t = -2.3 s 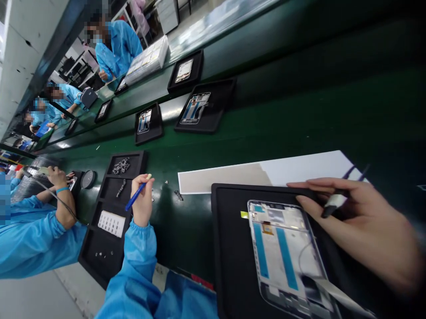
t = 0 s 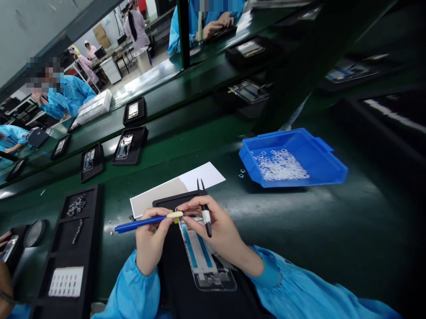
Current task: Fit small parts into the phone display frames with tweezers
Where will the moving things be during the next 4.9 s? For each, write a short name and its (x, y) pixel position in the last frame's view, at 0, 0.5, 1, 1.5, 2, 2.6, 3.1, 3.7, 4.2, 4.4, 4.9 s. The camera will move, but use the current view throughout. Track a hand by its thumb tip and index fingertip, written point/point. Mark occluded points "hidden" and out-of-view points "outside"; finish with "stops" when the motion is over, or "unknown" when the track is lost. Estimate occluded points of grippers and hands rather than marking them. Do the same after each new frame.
blue pen tool with cream tip: (148, 222) (148, 218) (148, 224) (156, 213) (174, 202) (183, 204) (185, 210) (181, 218) (179, 217) (172, 208) (173, 206)
black tweezers with white wrap: (205, 211) (203, 210) (204, 212) (315, 157) (217, 199) stops
left hand: (169, 214)/(164, 215) (165, 217)/(153, 216) (168, 219)/(154, 219) (174, 212)/(164, 208) (187, 204)/(185, 198) (194, 203)/(194, 199) (195, 206)/(196, 203) (192, 211)/(196, 210) (192, 212)/(194, 210) (188, 209)/(186, 206) (188, 208)/(186, 206)
right hand: (184, 216)/(187, 208) (184, 218)/(186, 208) (187, 217)/(186, 205) (304, 160)/(301, 147) (209, 202)/(201, 198) (209, 201)/(203, 200) (209, 202)/(203, 202) (211, 203)/(205, 203) stops

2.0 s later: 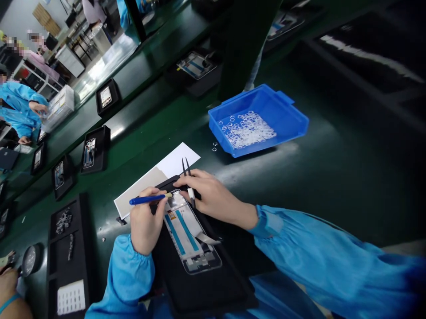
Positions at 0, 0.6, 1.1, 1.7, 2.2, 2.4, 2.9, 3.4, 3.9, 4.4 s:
blue pen tool with cream tip: (149, 199) (157, 200) (160, 205) (158, 214) (156, 213) (147, 206) (148, 204) (152, 196) (153, 207) (154, 209)
left hand: (163, 197)/(159, 192) (168, 195)/(167, 191) (170, 198)/(170, 194) (168, 203)/(172, 202) (169, 204)/(170, 202) (165, 202)/(162, 201) (165, 202)/(161, 200) (167, 198)/(167, 194) (169, 203)/(168, 200) (169, 204)/(169, 200)

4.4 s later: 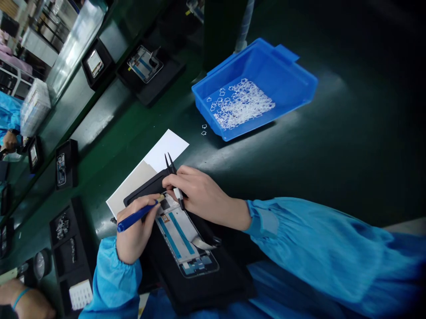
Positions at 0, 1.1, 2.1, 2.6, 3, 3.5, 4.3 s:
blue pen tool with cream tip: (139, 214) (139, 194) (144, 217) (139, 197) (125, 193) (126, 201) (121, 203)
black tweezers with white wrap: (174, 183) (174, 182) (174, 183) (174, 184) (174, 183) (179, 190) (176, 186)
left hand: (156, 205)/(154, 202) (155, 196)/(154, 192) (159, 206)/(159, 205) (155, 197)/(154, 194) (147, 194)/(132, 192) (147, 198)/(133, 198) (139, 199)/(128, 198)
right hand: (174, 186)/(166, 191) (175, 186)/(166, 190) (174, 186)/(167, 192) (172, 187)/(166, 191) (173, 186)/(166, 191) (164, 199)/(164, 198) (164, 197)/(160, 192)

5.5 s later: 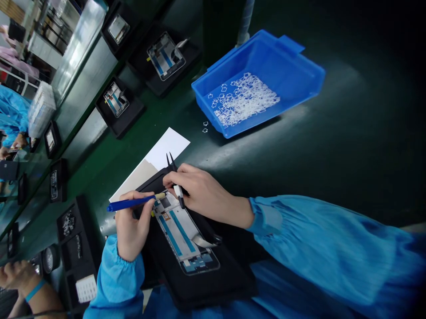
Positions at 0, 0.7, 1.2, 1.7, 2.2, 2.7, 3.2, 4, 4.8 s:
blue pen tool with cream tip: (135, 203) (146, 204) (135, 204) (143, 207) (133, 203) (138, 193) (167, 215) (154, 181) (157, 175)
black tweezers with white wrap: (176, 183) (176, 183) (177, 183) (177, 182) (176, 183) (176, 183) (176, 183) (171, 145) (152, 151)
left hand: (150, 199)/(140, 196) (159, 200)/(158, 195) (151, 199)/(144, 197) (159, 202)/(156, 203) (148, 198)/(140, 197) (154, 193)/(146, 191) (149, 214)/(156, 202) (150, 188)/(150, 178) (160, 181)/(154, 170)
right hand: (176, 185)/(168, 191) (179, 185)/(167, 190) (176, 185)/(168, 190) (179, 185)/(169, 191) (176, 186)/(168, 190) (175, 186)/(168, 192) (173, 190)/(167, 193) (152, 150)/(159, 150) (140, 158)/(153, 157)

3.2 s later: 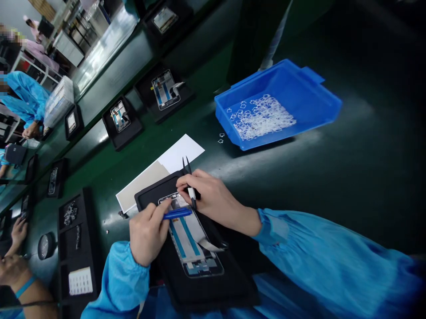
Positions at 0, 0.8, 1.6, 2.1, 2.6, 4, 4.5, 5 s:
blue pen tool with cream tip: (176, 214) (165, 180) (169, 176) (169, 175) (147, 171) (174, 186) (179, 188) (152, 208)
black tweezers with white wrap: (190, 184) (191, 148) (168, 152) (171, 153) (190, 168) (198, 183) (198, 189) (215, 183)
black tray with phone display frame: (191, 237) (191, 237) (191, 237) (191, 237) (191, 237) (191, 237) (191, 237) (182, 240)
left hand: (159, 211)/(167, 201) (161, 187)/(162, 177) (172, 181)/(165, 171) (172, 181)/(165, 171) (154, 177)/(155, 174) (170, 194)/(172, 197) (171, 194)/(172, 194) (152, 212)/(153, 203)
right hand: (185, 191)/(180, 192) (173, 149)/(176, 151) (156, 157)/(167, 158) (158, 156)/(169, 159) (169, 167)/(186, 174) (176, 184)/(187, 193) (177, 189)/(187, 197) (190, 180)/(195, 184)

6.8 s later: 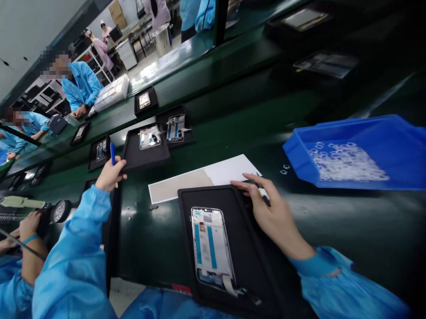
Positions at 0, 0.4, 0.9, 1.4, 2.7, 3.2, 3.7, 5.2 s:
blue pen tool with cream tip: (113, 154) (184, 295) (153, 211) (154, 228) (143, 261) (144, 255) (145, 260) hidden
black tweezers with white wrap: (262, 191) (281, 194) (268, 198) (170, 204) (185, 208) stops
black tray with phone display frame: (148, 143) (236, 239) (227, 242) stops
small black strip of parts: (154, 207) (154, 207) (155, 212) (156, 218) (148, 218) stops
left hand: (129, 161)/(123, 164) (193, 297)/(183, 292) (154, 212)/(154, 207) (156, 217)/(157, 216) (149, 255)/(167, 242) (152, 247)/(166, 237) (157, 252)/(167, 239) unknown
right hand: (248, 184)/(241, 177) (261, 182)/(253, 175) (239, 187)/(229, 180) (160, 216)/(159, 205) (174, 220)/(168, 203) (172, 220)/(169, 203) stops

